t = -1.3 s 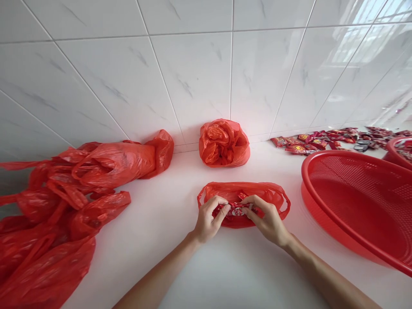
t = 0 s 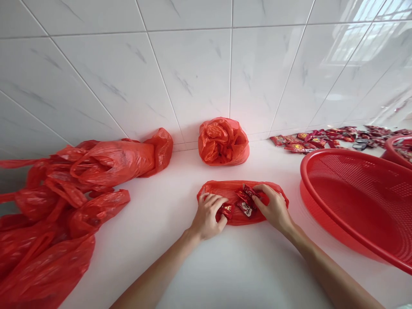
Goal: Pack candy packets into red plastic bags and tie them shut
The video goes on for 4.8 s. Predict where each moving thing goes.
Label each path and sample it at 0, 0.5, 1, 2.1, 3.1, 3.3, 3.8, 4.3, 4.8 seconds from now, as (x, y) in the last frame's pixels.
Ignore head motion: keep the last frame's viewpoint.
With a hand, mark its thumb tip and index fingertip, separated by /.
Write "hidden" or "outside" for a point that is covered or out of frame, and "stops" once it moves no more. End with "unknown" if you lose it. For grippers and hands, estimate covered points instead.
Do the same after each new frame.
red plastic bag with candy: (239, 202) (240, 201) (241, 200) (239, 201) (246, 209) (256, 218) (253, 219) (244, 207) (227, 184)
bunch of red candy packets: (242, 204) (242, 202) (239, 202) (242, 199) (248, 211) (256, 215) (249, 219) hidden hidden
left hand: (221, 213)/(229, 203) (226, 203)/(230, 202) (232, 207)/(233, 198) (204, 189)/(204, 180) (212, 168)/(209, 158) (250, 183)/(246, 158) (252, 173)/(249, 162) (241, 163)/(241, 165) (195, 146)/(187, 137)
right hand: (254, 194)/(252, 192) (247, 200)/(242, 195) (242, 204)/(241, 207) (264, 199)/(267, 177) (288, 155)/(291, 146) (262, 166)/(255, 149) (255, 175)/(248, 141) (255, 192)/(249, 135) (257, 148)/(240, 159)

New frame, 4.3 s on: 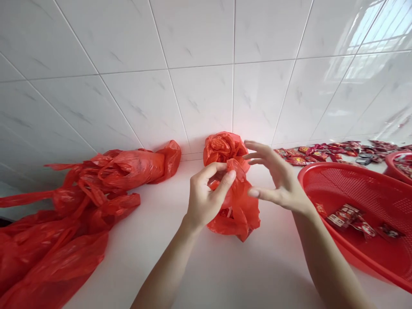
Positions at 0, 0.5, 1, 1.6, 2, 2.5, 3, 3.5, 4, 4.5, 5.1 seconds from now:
red plastic bag with candy: (236, 208) (225, 190) (236, 177) (240, 177) (231, 192) (230, 203) (224, 203) (223, 202) (229, 198) (228, 210) (228, 212)
left hand: (235, 172)/(235, 173) (199, 157)/(194, 150) (186, 162)/(180, 146) (178, 153)/(178, 150) (184, 152)/(183, 149) (224, 172)/(222, 166) (214, 163)/(210, 160) (183, 151)/(182, 154) (184, 153)/(183, 154) (215, 177)/(215, 176) (223, 174)/(224, 171)
right hand: (244, 195)/(242, 149) (250, 159)/(237, 169) (273, 146)/(265, 149) (279, 142)/(268, 146) (265, 145)/(254, 154) (240, 159)/(247, 182) (223, 187)/(222, 179) (245, 160)/(243, 171) (256, 156)/(258, 171) (227, 177)/(237, 189) (227, 194)/(232, 198)

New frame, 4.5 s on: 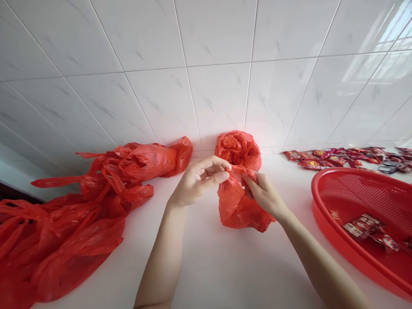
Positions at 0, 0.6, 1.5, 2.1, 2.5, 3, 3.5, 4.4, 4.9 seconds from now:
red plastic bag with candy: (241, 206) (240, 208) (247, 204) (238, 198) (239, 197) (235, 194) (239, 190) (238, 214) (240, 213)
left hand: (231, 172)/(230, 172) (237, 171)/(238, 168) (243, 187)/(242, 195) (239, 172)/(239, 182) (231, 168)/(237, 169) (221, 173)/(225, 171) (231, 170)/(233, 163) (238, 161)/(232, 174) (236, 159)/(231, 171)
right hand: (241, 174)/(250, 187) (239, 191)/(245, 196) (249, 185)/(253, 179) (242, 184)/(247, 183) (250, 182)/(256, 190) (267, 198)/(268, 207) (262, 174)/(261, 181) (225, 192)/(224, 197) (227, 216)/(222, 198)

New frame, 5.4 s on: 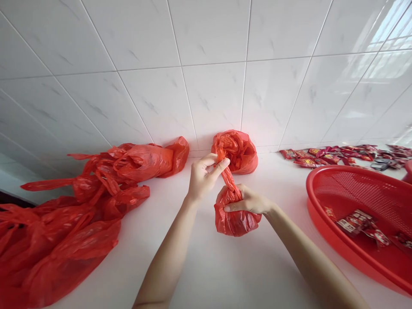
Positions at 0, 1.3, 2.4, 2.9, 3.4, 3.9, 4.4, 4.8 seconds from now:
red plastic bag with candy: (236, 215) (245, 217) hidden hidden (50, 192) stops
bundle of red plastic bags: (236, 152) (236, 152) (236, 152) (236, 152) (236, 152) (243, 149) (244, 149) (243, 158)
left hand: (230, 160)/(227, 171) (236, 167)/(229, 150) unknown
right hand: (223, 212)/(218, 206) (230, 208)/(224, 207) (237, 225)/(229, 216) (259, 233)/(252, 229) (257, 231)/(253, 231) (257, 231)/(252, 231) (256, 230)/(251, 230) (255, 228)/(250, 226)

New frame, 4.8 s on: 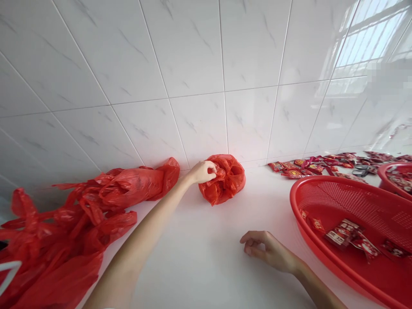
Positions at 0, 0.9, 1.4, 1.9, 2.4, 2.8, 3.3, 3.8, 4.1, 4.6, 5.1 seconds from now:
bundle of red plastic bags: (222, 179) (217, 188) (226, 182) (229, 183) (228, 183) (215, 177) (217, 173) (217, 173) (226, 174) (232, 170) (222, 167)
empty red plastic bag: hidden hidden (238, 162) (238, 167) (251, 163) (250, 163) (256, 173) (272, 175) (296, 165) (291, 169) (273, 172)
left hand: (212, 171)/(215, 173) (220, 192)/(222, 195) (234, 182)/(227, 168) (231, 171)/(230, 181) (225, 176)/(225, 184) (220, 168)/(216, 167) (247, 189)/(240, 172) (256, 199)/(252, 201) (210, 169)/(210, 170) (240, 174)/(236, 170) (237, 166)/(235, 153)
right hand: (245, 250)/(241, 249) (224, 169)/(220, 161) (252, 158)/(253, 150) (242, 166)/(250, 172) (275, 149)/(273, 153) (288, 150)/(286, 153) (278, 157)/(278, 158) (294, 154)/(294, 155) (333, 156)/(343, 150) (328, 153)/(331, 149) (299, 151)/(296, 152)

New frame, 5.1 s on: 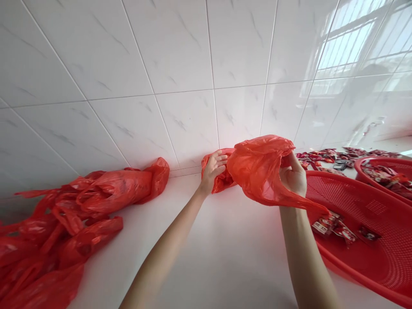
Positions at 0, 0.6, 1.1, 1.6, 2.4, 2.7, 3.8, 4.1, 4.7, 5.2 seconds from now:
empty red plastic bag: (263, 169) (226, 193) (229, 207) (238, 207) (237, 212) (226, 213) (219, 221) (218, 221) (219, 230) (222, 229)
left hand: (227, 165)/(226, 152) (203, 172)/(208, 183) (215, 186)/(216, 199) (209, 192)/(211, 192) (226, 202)/(224, 218) (210, 219)/(207, 230) (194, 228)/(198, 235) (194, 240)/(199, 250) (193, 248)/(196, 248) (193, 248)/(196, 254)
right hand: (287, 148)/(284, 149) (256, 171)/(259, 158) (243, 180)/(242, 163) (249, 177)/(249, 183) (238, 199)/(236, 207) (241, 196)/(243, 196) unknown

